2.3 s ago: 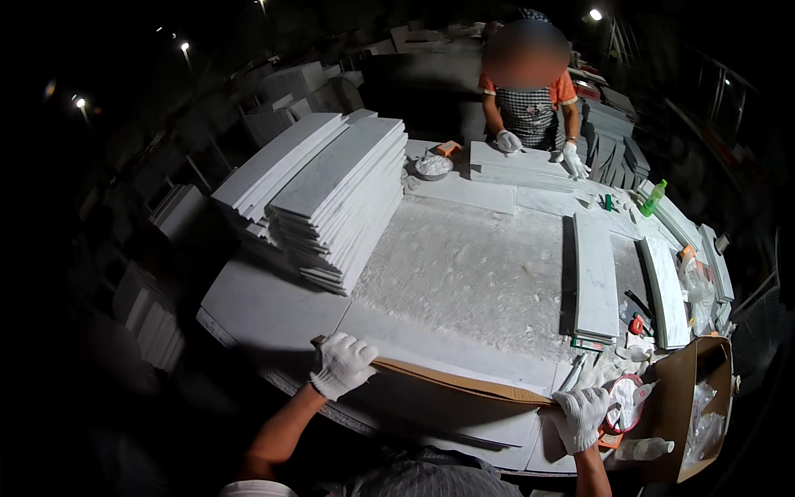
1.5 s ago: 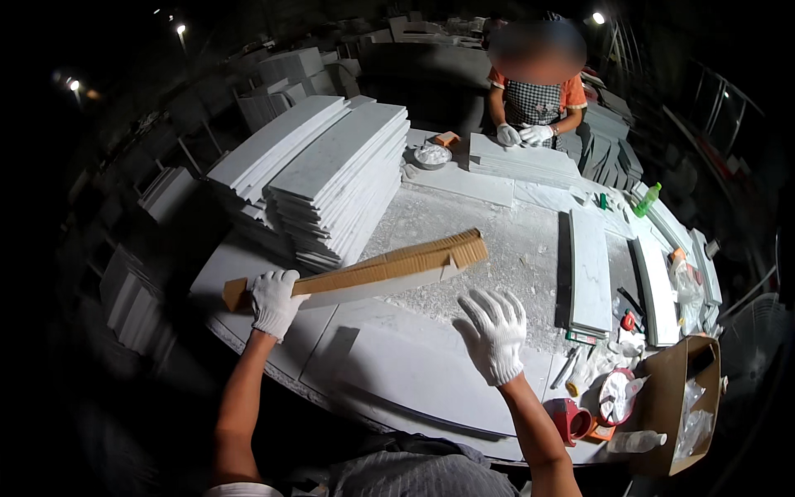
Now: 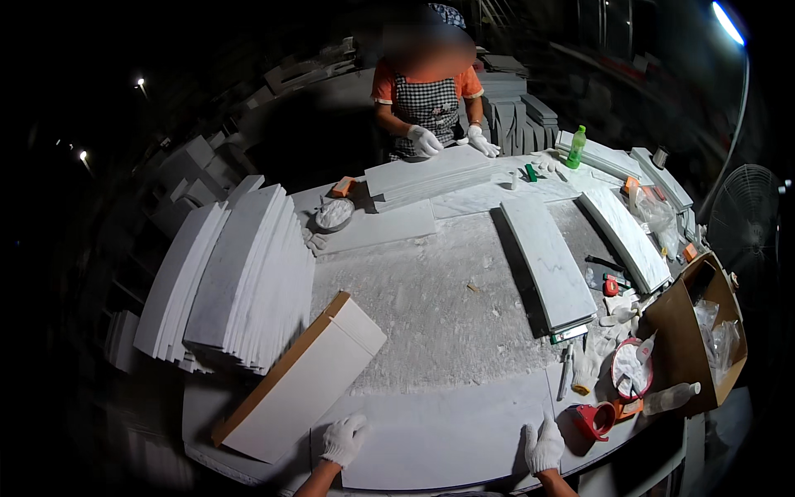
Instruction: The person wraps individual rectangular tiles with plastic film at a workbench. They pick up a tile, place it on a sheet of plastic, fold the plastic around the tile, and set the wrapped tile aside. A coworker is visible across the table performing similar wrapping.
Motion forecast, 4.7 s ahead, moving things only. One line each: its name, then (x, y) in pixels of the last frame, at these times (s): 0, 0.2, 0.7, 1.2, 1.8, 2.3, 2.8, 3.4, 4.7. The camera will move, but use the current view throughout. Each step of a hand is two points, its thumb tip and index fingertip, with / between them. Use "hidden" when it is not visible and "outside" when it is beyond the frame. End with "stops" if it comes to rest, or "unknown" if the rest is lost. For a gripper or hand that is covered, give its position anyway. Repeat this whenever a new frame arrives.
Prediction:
small stack of white marble tiles: (435, 445) (436, 443) (442, 439) (442, 438) (439, 449) (436, 451) (436, 453) (447, 480) (455, 479)
left hand: (367, 429)/(360, 418) (361, 429)/(358, 426) (361, 436)/(358, 432) (360, 435)/(358, 432) (353, 430)/(353, 432) (358, 422)/(354, 425) (376, 412)/(366, 418) (378, 458)/(366, 465) outside
right hand: (529, 429)/(549, 414) (529, 430)/(546, 418) (531, 432)/(548, 422) (533, 435)/(548, 425) (531, 429)/(546, 422) (533, 419)/(544, 417) (533, 413)/(545, 415) (532, 419)/(544, 418) (533, 424)/(542, 415)

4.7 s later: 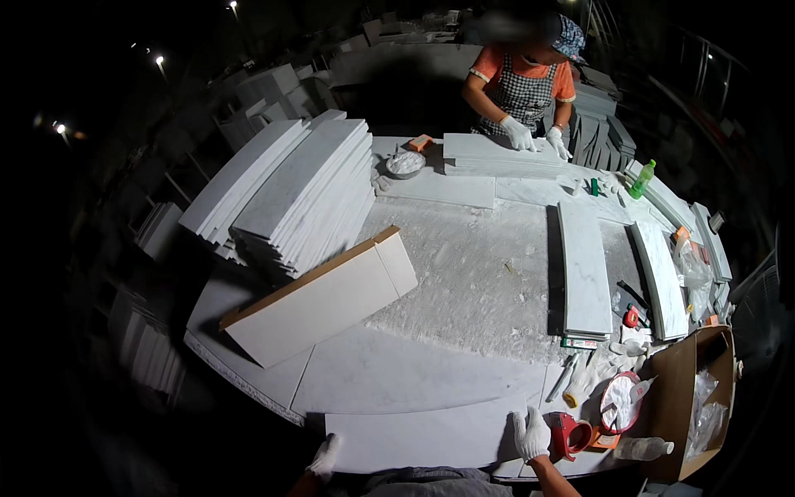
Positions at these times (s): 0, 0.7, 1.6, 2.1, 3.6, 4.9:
small stack of white marble tiles: (425, 440) (416, 436) (415, 417) (419, 393) (410, 398) (412, 399)
left hand: (330, 434)/(340, 436) (336, 412)/(349, 426) (340, 374)/(332, 403) (325, 367)/(329, 375) (302, 343)/(331, 347) (319, 342)/(345, 347)
right hand: (516, 415)/(526, 411) (519, 420)/(510, 421) (515, 424)/(505, 431) (520, 415)/(514, 427) (539, 394)/(528, 379) (535, 392)/(520, 381)

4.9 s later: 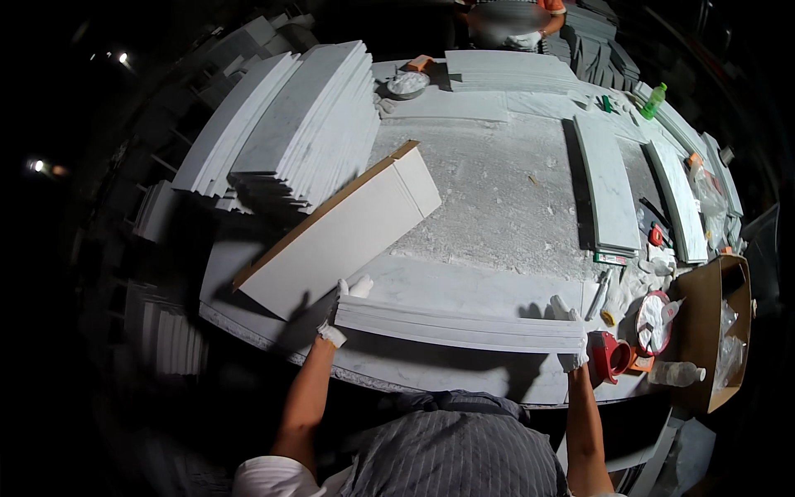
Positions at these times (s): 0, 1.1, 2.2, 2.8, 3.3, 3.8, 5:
long white and brown cardboard box: (340, 231) (340, 231) (349, 222) (396, 164) (411, 166) (435, 125) (459, 313)
left hand: (342, 281)/(370, 282) (331, 277)/(357, 283) (316, 219)/(313, 216) (326, 162)/(336, 136) (330, 83)/(349, 74) (325, 40)/outside (355, 326)/(348, 301)
right hand: (573, 311)/(556, 300) (577, 305)/(554, 303) (609, 304)/(590, 295) (622, 291)/(627, 231) (602, 329)/(628, 186) (572, 374)/(595, 315) (655, 350)/(649, 324)

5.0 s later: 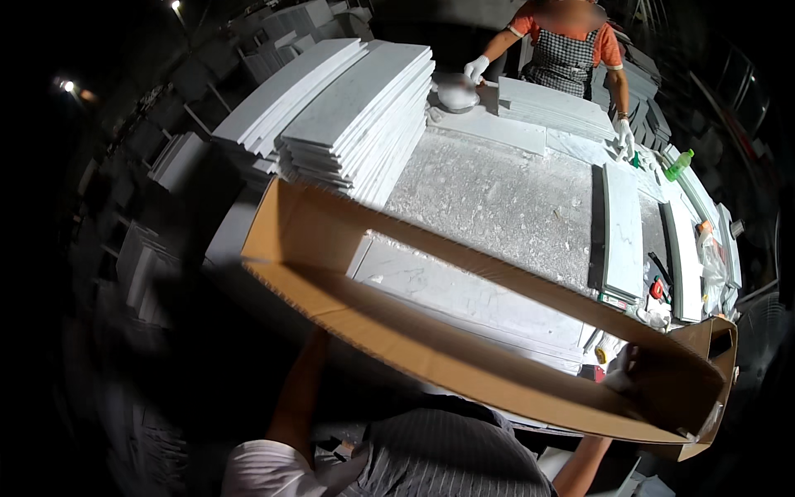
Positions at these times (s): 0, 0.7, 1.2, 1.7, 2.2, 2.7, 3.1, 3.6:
long white and brown cardboard box: (466, 323) (457, 347) (467, 338) (461, 346) (463, 345) (456, 345) (457, 336) (466, 336)
left hand: (362, 315)/(360, 290) (352, 299)/(343, 279) (320, 298)/(314, 283) (333, 286)/(331, 274) (333, 282)/(334, 271) (327, 289)/(331, 280) (333, 299)/(339, 292) (331, 264)/(333, 262)
right hand: (640, 388)/(639, 364) (592, 376)/(587, 358) (595, 347)/(585, 332) (602, 344)/(584, 332) (649, 359)/(613, 338) (607, 371)/(607, 353) (600, 358)/(601, 353) (586, 361)/(590, 350)

